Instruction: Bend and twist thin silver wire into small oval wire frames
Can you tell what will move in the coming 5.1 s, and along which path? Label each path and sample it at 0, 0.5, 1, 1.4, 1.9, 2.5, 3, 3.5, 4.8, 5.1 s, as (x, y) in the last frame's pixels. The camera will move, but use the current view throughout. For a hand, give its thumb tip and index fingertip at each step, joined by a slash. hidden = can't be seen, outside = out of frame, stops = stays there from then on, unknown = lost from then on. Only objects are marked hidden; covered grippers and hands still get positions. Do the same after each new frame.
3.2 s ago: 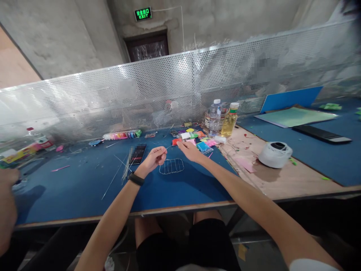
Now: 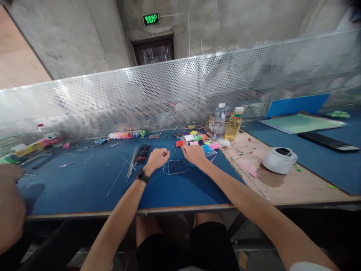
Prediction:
oval silver wire frame with crossbars: (175, 167) (175, 167) (175, 167) (175, 167) (175, 167) (175, 167) (176, 155) (173, 151) (173, 151) (172, 148)
thin silver wire strand: (175, 148) (175, 149) (176, 149) (176, 150) (178, 150) (175, 149) (181, 147) (180, 149) (184, 158) (182, 164)
left hand: (169, 152)/(164, 159) (168, 152)/(163, 158) (168, 152)/(168, 157) (170, 152)/(169, 156) (171, 153)/(171, 159) (171, 162)/(166, 164) (169, 152)/(169, 150) (169, 149)/(170, 148) (168, 149)/(168, 152) (169, 150)/(168, 152)
right hand: (182, 147)/(184, 149) (181, 150)/(182, 151) (185, 148)/(185, 153) (185, 149)/(183, 154) (183, 152)/(184, 157) (185, 148)/(183, 149) (186, 144)/(190, 151) (182, 148)/(183, 151) (182, 147)/(181, 148) (179, 155)/(179, 156)

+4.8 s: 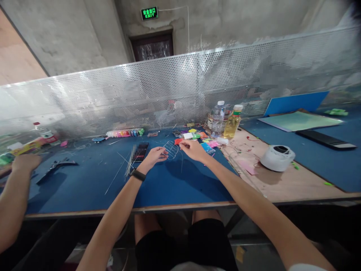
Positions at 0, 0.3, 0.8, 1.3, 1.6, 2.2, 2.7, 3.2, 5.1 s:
oval silver wire frame with crossbars: (171, 149) (170, 146) (171, 142) (169, 140) (170, 137) (169, 136) (170, 141) (170, 145) (177, 157)
thin silver wire strand: (182, 157) (180, 162) (178, 162) (184, 141) (179, 141) (177, 144) (178, 143) (178, 143) (172, 145)
left hand: (167, 148)/(166, 151) (167, 148)/(166, 150) (167, 146)/(167, 149) (165, 145)/(163, 146) (165, 144)/(164, 144) (165, 145)/(163, 143) (165, 143)/(165, 143) (164, 144)/(165, 146) (166, 147)/(163, 152)
right hand: (180, 145)/(179, 146) (178, 153)/(178, 154) (179, 150)/(179, 154) (190, 133)/(187, 139) (179, 143)/(180, 148) (177, 146)/(182, 156) (179, 144)/(181, 153) (181, 142)/(180, 147) (180, 146)/(178, 148)

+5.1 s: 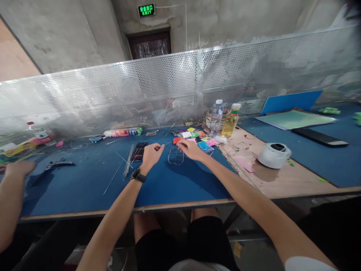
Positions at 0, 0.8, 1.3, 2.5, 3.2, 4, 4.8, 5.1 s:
thin silver wire strand: (171, 144) (173, 143) (173, 145) (175, 154) (174, 153) (173, 147) stops
left hand: (164, 146)/(162, 151) (164, 146)/(164, 150) (166, 151)/(167, 150) (167, 155)/(169, 156) (169, 155)/(169, 156) (172, 150)/(173, 150) (169, 146)/(170, 152) (167, 143)/(168, 147)
right hand: (178, 144)/(177, 147) (182, 141)/(180, 143) (181, 146)/(180, 149) (182, 154)/(181, 155) (182, 153)/(181, 154) (176, 147)/(174, 149) (174, 146)/(177, 154) (174, 147)/(174, 153)

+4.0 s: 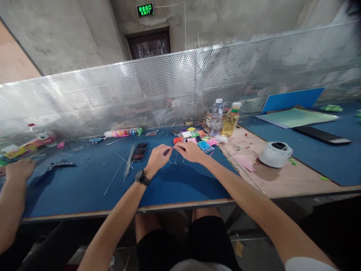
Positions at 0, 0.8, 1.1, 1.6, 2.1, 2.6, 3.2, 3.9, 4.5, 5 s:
thin silver wire strand: (173, 148) (171, 146) (171, 147) (176, 143) (178, 146) (177, 146) (178, 148) (173, 149) (175, 154) (176, 154)
left hand: (172, 150)/(173, 151) (169, 146)/(170, 152) (167, 143)/(169, 147) (174, 150)/(171, 152) (177, 155)/(175, 157) (176, 154)/(174, 156) (178, 156)/(176, 158) (169, 147)/(167, 149) (170, 154)/(170, 156) (169, 157)/(170, 158)
right hand: (176, 147)/(174, 149) (174, 146)/(177, 154) (174, 147)/(174, 153) (183, 139)/(181, 138) (182, 140)/(182, 143) (180, 140)/(181, 146) (182, 141)/(178, 148) (177, 146)/(175, 150) (181, 155)/(181, 157) (182, 154)/(182, 157)

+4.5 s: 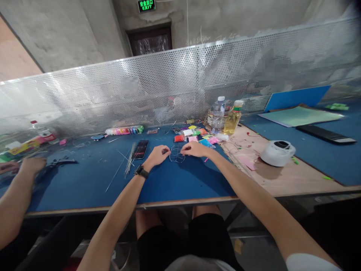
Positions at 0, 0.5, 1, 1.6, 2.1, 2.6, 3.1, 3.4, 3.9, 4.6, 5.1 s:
oval silver wire frame with crossbars: (177, 154) (177, 154) (177, 154) (177, 154) (177, 154) (177, 154) (178, 156) (176, 158) (174, 157) (174, 160) (168, 161)
thin silver wire strand: (176, 152) (177, 152) (176, 151) (178, 149) (179, 149) (186, 166) (186, 167) (182, 160) (179, 165) (181, 156) (181, 153)
left hand: (171, 152)/(171, 153) (170, 155)/(171, 156) (169, 156)/(171, 157) (169, 151)/(170, 152) (165, 142)/(166, 145) (169, 151)/(169, 154) (177, 164)/(173, 162) (180, 166)/(173, 165) (180, 157)/(172, 161) (178, 163)/(176, 154) (172, 148)/(168, 154)
right hand: (182, 153)/(182, 155) (183, 152)/(183, 155) (180, 152)/(178, 149) (181, 147)/(180, 149) (181, 138)/(177, 142) (186, 152)/(189, 155) (185, 150)/(187, 153) (183, 147)/(183, 148) (179, 146)/(179, 148) (184, 147)/(186, 149) (189, 138)/(192, 143)

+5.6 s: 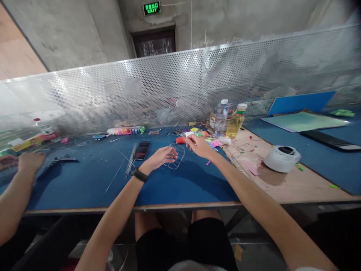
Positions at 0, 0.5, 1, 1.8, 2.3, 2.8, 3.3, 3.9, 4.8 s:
oval silver wire frame with crossbars: (174, 156) (171, 153) (170, 154) (169, 151) (169, 150) (171, 152) (172, 154) (172, 154) (171, 147)
thin silver wire strand: (179, 139) (179, 148) (176, 145) (175, 145) (175, 143) (174, 142) (171, 143) (172, 143) (173, 141)
left hand: (174, 147)/(175, 151) (164, 141)/(172, 146) (163, 142)/(172, 145) (161, 139)/(171, 142) (161, 139)/(170, 142) (164, 141)/(174, 144) (162, 140)/(176, 146) (164, 140)/(176, 145) (167, 142)/(174, 144)
right hand: (186, 139)/(187, 143) (181, 147)/(181, 148) (179, 147)/(180, 151) (180, 147)/(178, 148) (180, 145)/(177, 145) (182, 142)/(180, 144) (180, 143)/(178, 145) (179, 143)/(177, 145) (179, 147)/(177, 143)

